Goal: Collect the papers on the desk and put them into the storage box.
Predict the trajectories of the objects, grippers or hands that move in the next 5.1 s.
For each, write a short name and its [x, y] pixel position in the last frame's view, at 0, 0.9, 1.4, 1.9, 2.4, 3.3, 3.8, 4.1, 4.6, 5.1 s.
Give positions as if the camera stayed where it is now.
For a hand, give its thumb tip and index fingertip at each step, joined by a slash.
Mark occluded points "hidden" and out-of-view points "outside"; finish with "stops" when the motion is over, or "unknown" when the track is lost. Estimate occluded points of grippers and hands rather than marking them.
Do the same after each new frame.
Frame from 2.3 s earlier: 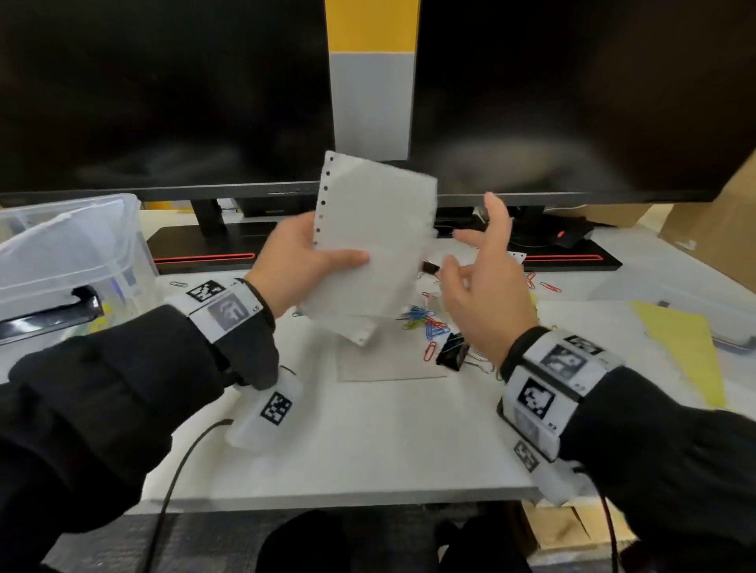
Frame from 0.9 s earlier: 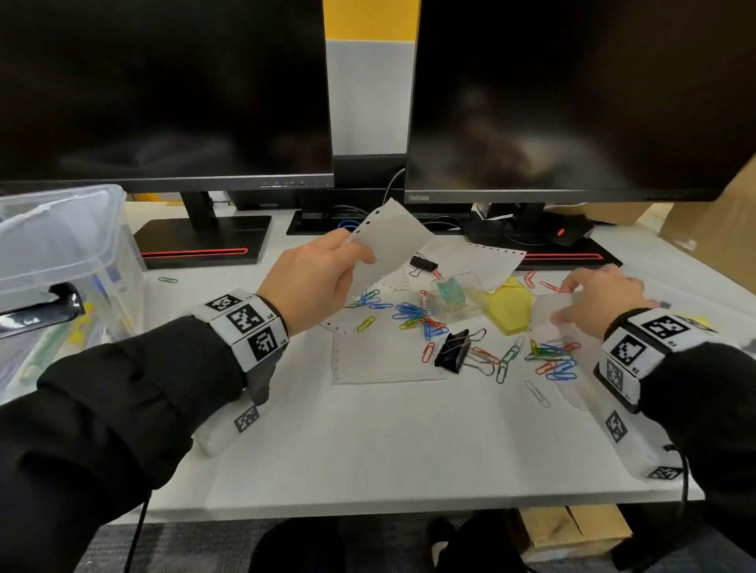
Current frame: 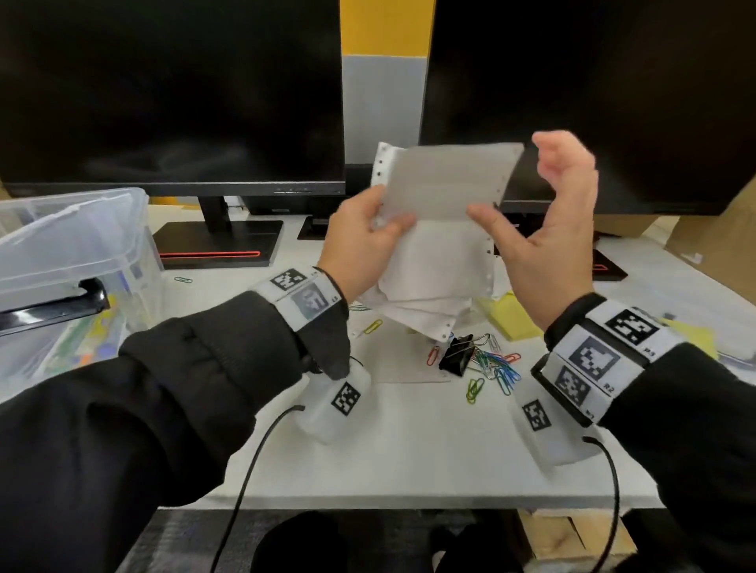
stack of white perforated papers: [431, 250] [471, 189] [469, 192] [473, 194] [504, 172] [512, 188] [510, 184] [517, 179] [518, 175] [529, 162]
white perforated paper sheet: hidden [350, 299] [357, 316] [346, 294] [412, 233] [485, 235] [486, 228] [494, 216] [490, 211] hidden
white perforated paper sheet: [402, 358] [402, 358] [402, 358] [402, 358] [402, 358] [406, 382] [376, 304] [377, 296] [397, 242] [445, 222]
left hand: [410, 211]/[410, 193] [349, 312]/[302, 289] [354, 306]/[304, 298] [342, 275]/[331, 254] [404, 207]/[405, 181] [386, 347]/[373, 331] [394, 269]/[386, 256] [389, 263]/[389, 242] [411, 202]/[389, 206] [411, 194]/[388, 186]
right hand: [476, 202]/[528, 142] [478, 248]/[467, 204] [478, 247]/[469, 206] [476, 246]/[471, 208] [439, 240]/[473, 199] [500, 242]/[483, 206] [491, 231]/[486, 200] [488, 228]/[498, 189] [466, 225]/[492, 185] [487, 236]/[480, 196]

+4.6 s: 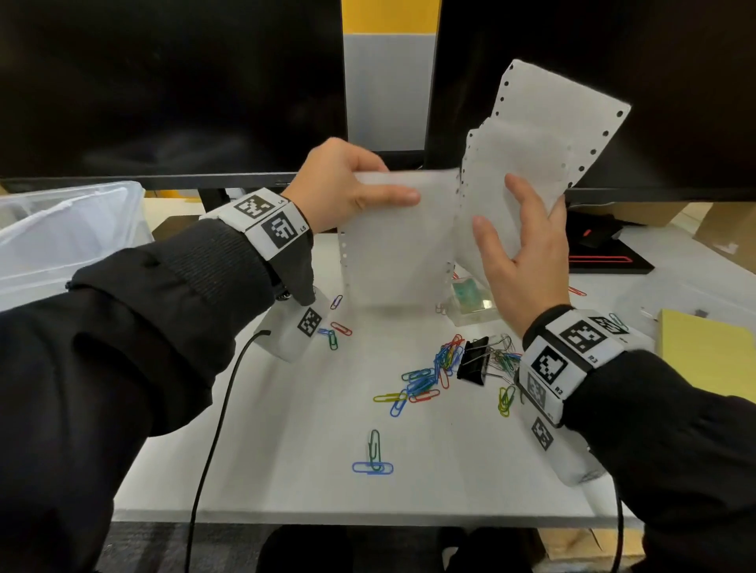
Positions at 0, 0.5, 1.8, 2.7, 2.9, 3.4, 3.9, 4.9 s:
stack of white perforated papers: [537, 160] [550, 145] [537, 160] [485, 179] [478, 188] [399, 203] [374, 209] [391, 220]
white perforated paper sheet: [399, 240] [455, 215] [477, 210] hidden hidden hidden hidden hidden
white perforated paper sheet: [389, 264] [389, 264] [387, 297] [432, 239] [432, 245] hidden hidden hidden
white perforated paper sheet: hidden hidden hidden hidden hidden hidden [500, 264] [513, 222]
left hand: [418, 192]/[394, 197] [418, 183]/[393, 175] [417, 331]/[395, 297] [436, 182]/[414, 162] [417, 206]/[356, 192] [393, 213]/[375, 179] [347, 204]/[335, 167] [368, 205]/[369, 176]
right hand: [478, 216]/[507, 171] [501, 229]/[494, 184] [510, 244]/[513, 185] [459, 248]/[460, 205] [473, 241]/[497, 165] [480, 239]/[508, 198] [501, 288]/[507, 283] [529, 155]/[530, 139]

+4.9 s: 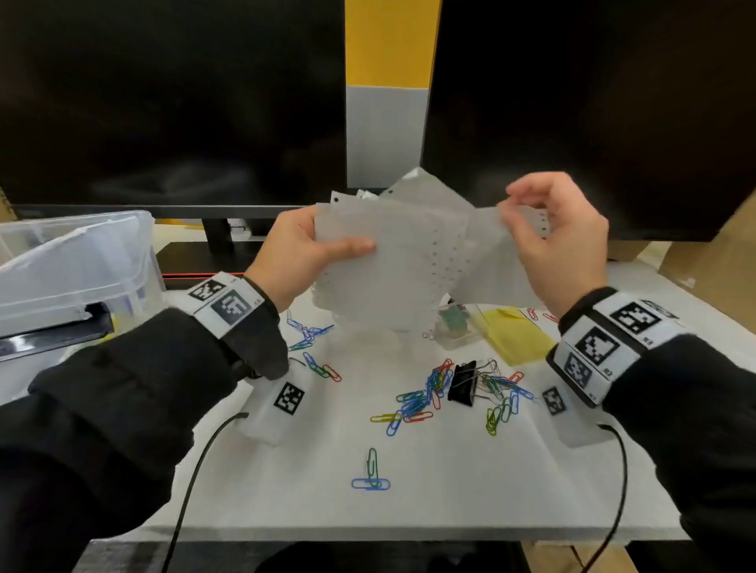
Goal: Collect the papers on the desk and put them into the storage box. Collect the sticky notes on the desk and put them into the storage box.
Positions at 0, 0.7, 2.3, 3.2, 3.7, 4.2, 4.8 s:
stack of white perforated papers: [390, 254] [352, 306] hidden hidden hidden hidden [7, 283]
left hand: [369, 240]/[371, 215] [344, 260]/[327, 244] unknown
right hand: [509, 202]/[509, 188] [382, 324]/[397, 289] unknown

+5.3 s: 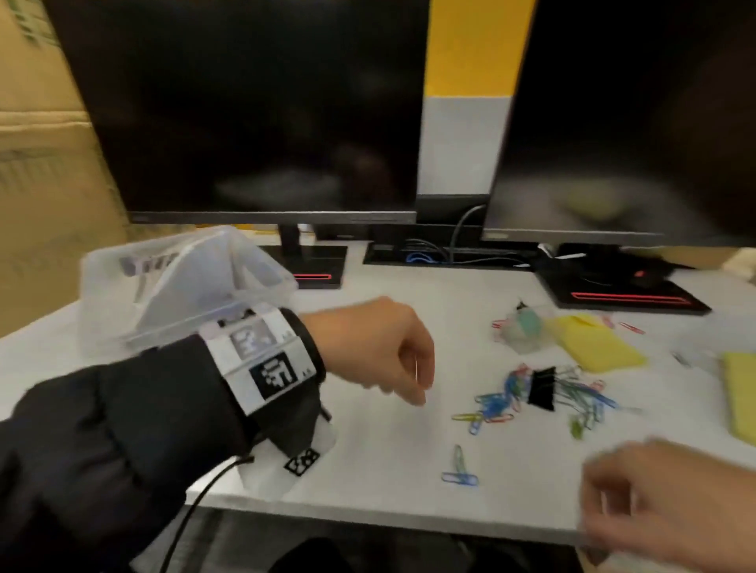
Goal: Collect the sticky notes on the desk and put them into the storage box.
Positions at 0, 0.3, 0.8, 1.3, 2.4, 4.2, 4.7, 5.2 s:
large yellow sticky note pad: [741, 396] [741, 396] [709, 380] [687, 369] [591, 298] hidden hidden hidden
small yellow sticky note pad: [595, 343] [595, 343] [595, 343] [595, 343] [552, 358] hidden hidden hidden
blue and green paper clip pair: [459, 470] [472, 480] hidden hidden hidden hidden hidden hidden

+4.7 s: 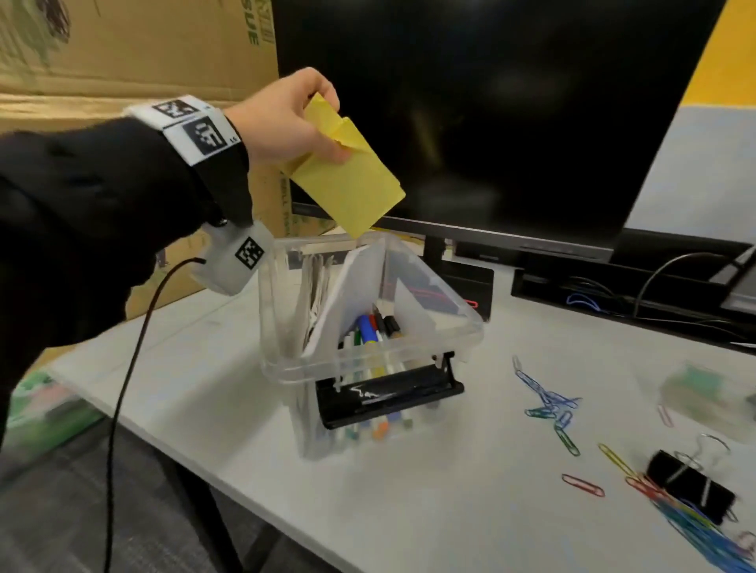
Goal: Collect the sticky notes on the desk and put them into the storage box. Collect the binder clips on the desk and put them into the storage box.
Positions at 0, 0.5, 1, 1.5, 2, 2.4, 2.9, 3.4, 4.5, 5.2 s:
large black binder clip: [691, 484] [691, 484] [691, 484] [691, 484] [691, 484] [691, 484] [691, 484] [689, 453] [727, 392] [656, 397]

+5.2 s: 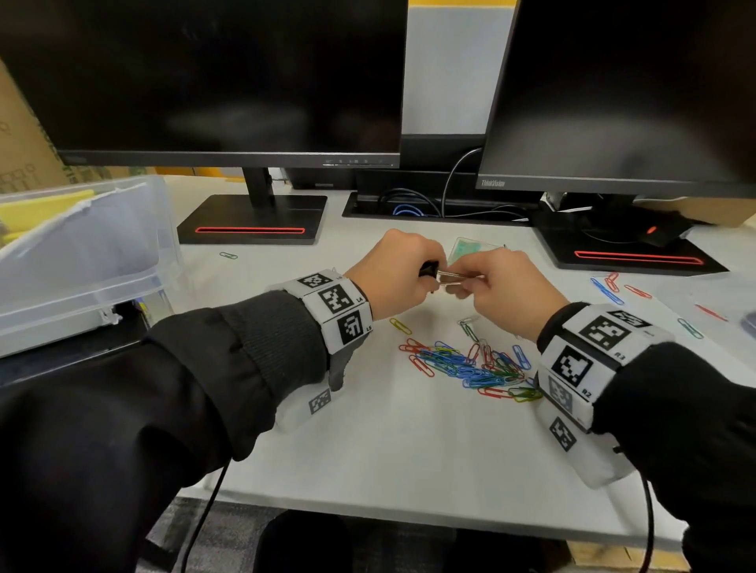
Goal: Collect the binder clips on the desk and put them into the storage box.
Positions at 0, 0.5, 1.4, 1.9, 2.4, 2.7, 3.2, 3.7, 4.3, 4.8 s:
large black binder clip: [432, 271] [441, 241] [436, 225] [439, 238] [429, 220] [424, 210] [443, 237] [417, 262] [410, 296] [428, 318]
small black binder clip: hidden [509, 263] [491, 293] [457, 292] [448, 280] [454, 265] [457, 260] [427, 277] [437, 297] [440, 323]
left hand: [442, 274]/[444, 263] [429, 251]/[449, 228] [427, 254]/[445, 250] [463, 270]/[456, 263] [441, 240]/[441, 245] [436, 231]/[434, 237] [457, 270]/[453, 269] [428, 262]/[428, 253] [426, 264]/[432, 248] [453, 287]/[446, 277]
right hand: [467, 279]/[440, 274] [514, 259]/[508, 241] [479, 304]/[490, 278] [443, 276]/[447, 274] [440, 294]/[446, 270] [443, 270]/[451, 265] [444, 276]/[446, 287] [457, 264]/[448, 266] [449, 271]/[442, 266] [439, 306]/[449, 293]

